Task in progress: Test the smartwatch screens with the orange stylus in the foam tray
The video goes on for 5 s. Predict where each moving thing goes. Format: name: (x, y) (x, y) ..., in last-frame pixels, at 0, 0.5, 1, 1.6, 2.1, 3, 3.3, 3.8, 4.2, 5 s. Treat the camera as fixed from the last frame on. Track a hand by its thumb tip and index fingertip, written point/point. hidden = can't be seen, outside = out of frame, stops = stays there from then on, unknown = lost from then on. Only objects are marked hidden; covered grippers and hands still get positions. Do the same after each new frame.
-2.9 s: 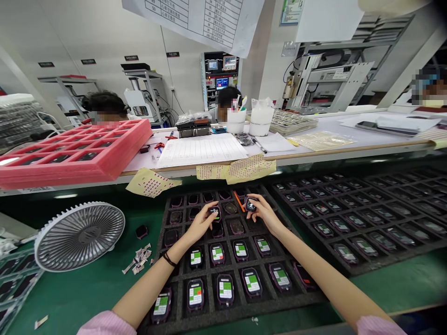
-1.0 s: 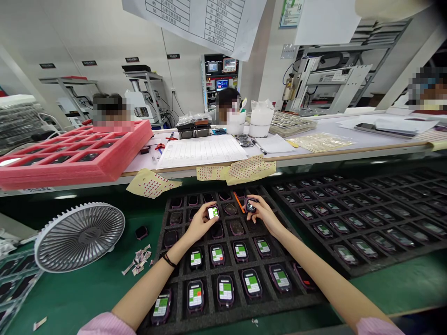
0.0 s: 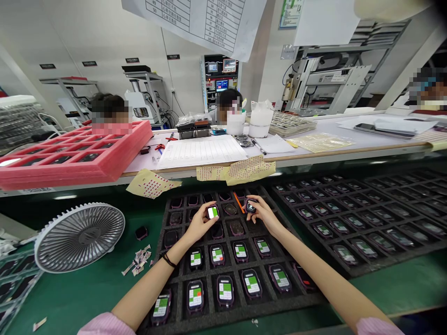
purple smartwatch: (213, 212) (210, 217) (213, 211) (213, 215) (213, 212) (213, 211) (213, 211) (213, 211) (213, 211) (222, 227)
left hand: (218, 217)/(216, 204) (214, 210)/(216, 211) (217, 215)/(214, 199) (212, 209)/(216, 205) (217, 215)/(215, 201) (215, 213)/(214, 200) (213, 212)/(213, 199) (217, 215)/(214, 198) (218, 217)/(214, 199) (229, 233)/(230, 217)
right hand: (249, 201)/(247, 198) (249, 202)/(247, 198) (249, 201)/(247, 198) (249, 202)/(247, 198) (248, 202)/(246, 199) (245, 206)/(247, 198) (246, 205)/(247, 198) (247, 204)/(246, 198) (248, 203)/(248, 197) (230, 219)/(222, 207)

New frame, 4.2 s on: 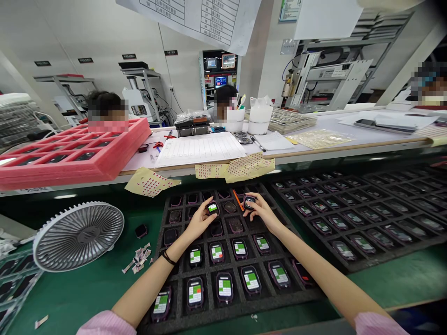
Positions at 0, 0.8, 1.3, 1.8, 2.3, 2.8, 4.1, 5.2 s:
purple smartwatch: (212, 208) (221, 224) (216, 219) stops
orange stylus: (237, 199) (237, 199) (239, 202) (235, 201) (249, 191) (242, 207) (249, 206) (246, 210)
left hand: (217, 214)/(213, 197) (228, 230)/(229, 215) (225, 230)/(222, 212) (223, 231)/(219, 215) (222, 226)/(217, 211) (221, 226)/(217, 211) (223, 225)/(217, 208) (227, 229)/(220, 210)
right hand: (247, 200)/(247, 195) (229, 216)/(222, 205) (237, 197)/(235, 198) (234, 198)/(236, 200) (233, 193)/(235, 201) (231, 202)/(229, 210) (236, 203)/(230, 212) (231, 208)/(224, 217)

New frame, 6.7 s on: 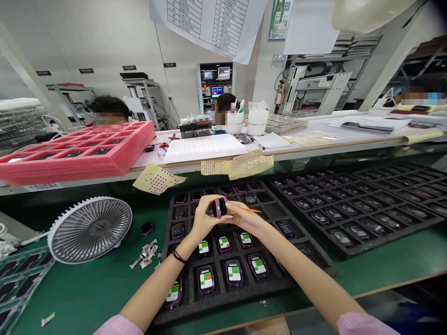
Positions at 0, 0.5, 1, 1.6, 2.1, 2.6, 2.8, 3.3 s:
purple smartwatch: (218, 207) (220, 210) (222, 211) (233, 219) (250, 243) (266, 252) (272, 243) (256, 205)
orange stylus: (244, 209) (246, 207) (243, 212) (265, 244) (285, 278) (297, 283) (301, 273) (356, 280)
left hand: (231, 216)/(223, 199) (233, 220)/(226, 201) (235, 221)/(229, 204) (232, 206)/(242, 215) (247, 227)/(266, 237) (267, 237)/(287, 253) (275, 229)/(289, 245) (273, 217)/(257, 209)
right hand: (225, 204)/(220, 206) (227, 210)/(223, 206) (220, 214)/(218, 206) (244, 235)/(239, 211) (259, 257)/(256, 233) (280, 261)/(278, 242) (281, 250)/(280, 232) (328, 255)/(338, 236)

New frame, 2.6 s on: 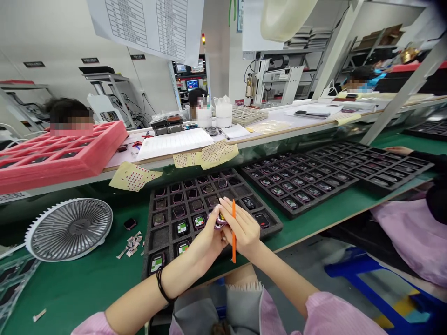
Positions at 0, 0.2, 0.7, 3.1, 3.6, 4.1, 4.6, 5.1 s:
purple smartwatch: (221, 219) (227, 212) (225, 188) (225, 197) stops
orange stylus: (234, 231) (240, 226) (279, 225) hidden hidden (294, 255) (201, 222) (198, 221)
left hand: (219, 207)/(234, 216) (225, 200)/(237, 211) (236, 196)/(225, 192) unknown
right hand: (227, 221)/(220, 206) (231, 215)/(224, 200) (266, 214)/(268, 198) unknown

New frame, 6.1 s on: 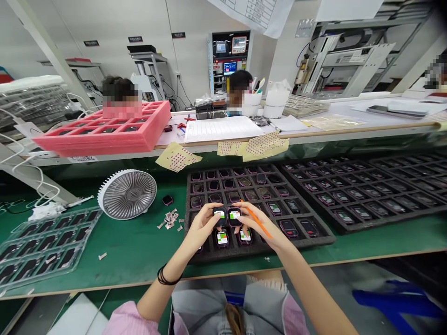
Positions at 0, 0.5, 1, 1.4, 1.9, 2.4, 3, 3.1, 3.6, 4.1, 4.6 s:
orange stylus: (256, 220) (258, 220) (261, 221) (267, 220) (262, 221) stops
purple smartwatch: (235, 215) (237, 217) (239, 216) (245, 216) (241, 212) (237, 214) (240, 217) (239, 216) (239, 220) stops
left hand: (222, 213)/(223, 206) (223, 214)/(222, 208) (221, 213)/(223, 206) (222, 229)/(222, 203) (223, 224)/(219, 201) (219, 217)/(218, 203) (218, 216)/(220, 205) (219, 217)/(219, 203) (221, 218)/(221, 211) (225, 221)/(223, 216) (224, 219)/(224, 210)
right hand: (239, 216)/(233, 206) (239, 215)/(235, 208) (240, 217)/(237, 207) (247, 227)/(241, 206) (241, 222)/(240, 204) (240, 220)/(237, 206) (240, 215)/(238, 209) (241, 216)/(238, 207) (238, 215)/(237, 211) stops

